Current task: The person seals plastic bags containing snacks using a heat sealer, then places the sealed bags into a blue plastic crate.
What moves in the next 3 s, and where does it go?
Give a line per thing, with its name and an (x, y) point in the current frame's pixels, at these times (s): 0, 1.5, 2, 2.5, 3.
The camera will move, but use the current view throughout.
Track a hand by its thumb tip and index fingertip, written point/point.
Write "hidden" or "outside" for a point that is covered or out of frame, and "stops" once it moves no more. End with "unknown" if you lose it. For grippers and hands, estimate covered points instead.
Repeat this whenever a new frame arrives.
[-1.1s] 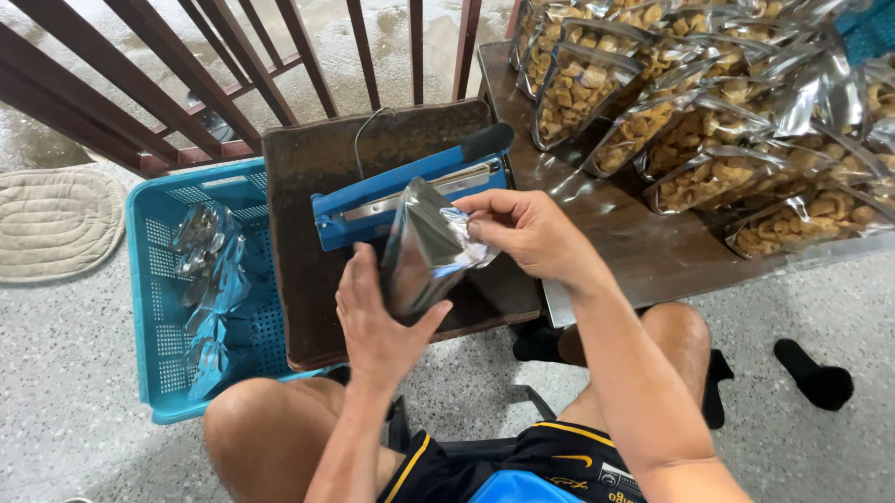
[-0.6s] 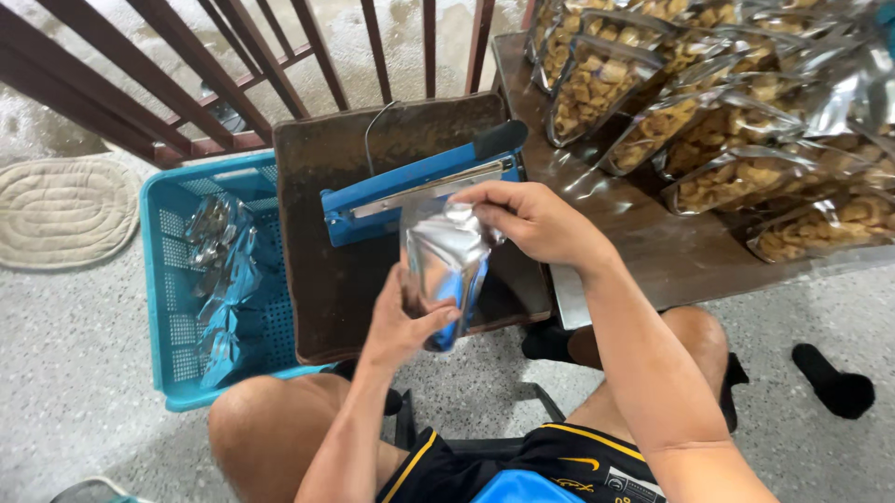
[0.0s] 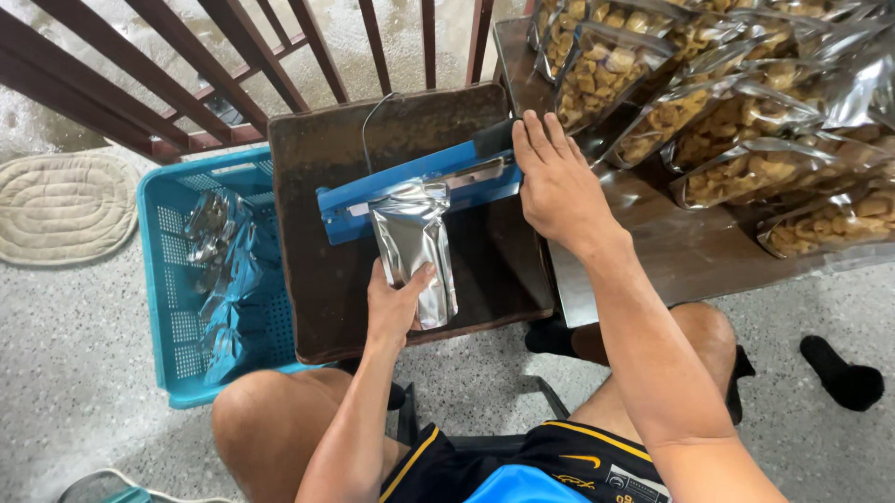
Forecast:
right hand: (531, 176)/(521, 123) (521, 195)/(508, 147) (524, 199)/(508, 154) stops

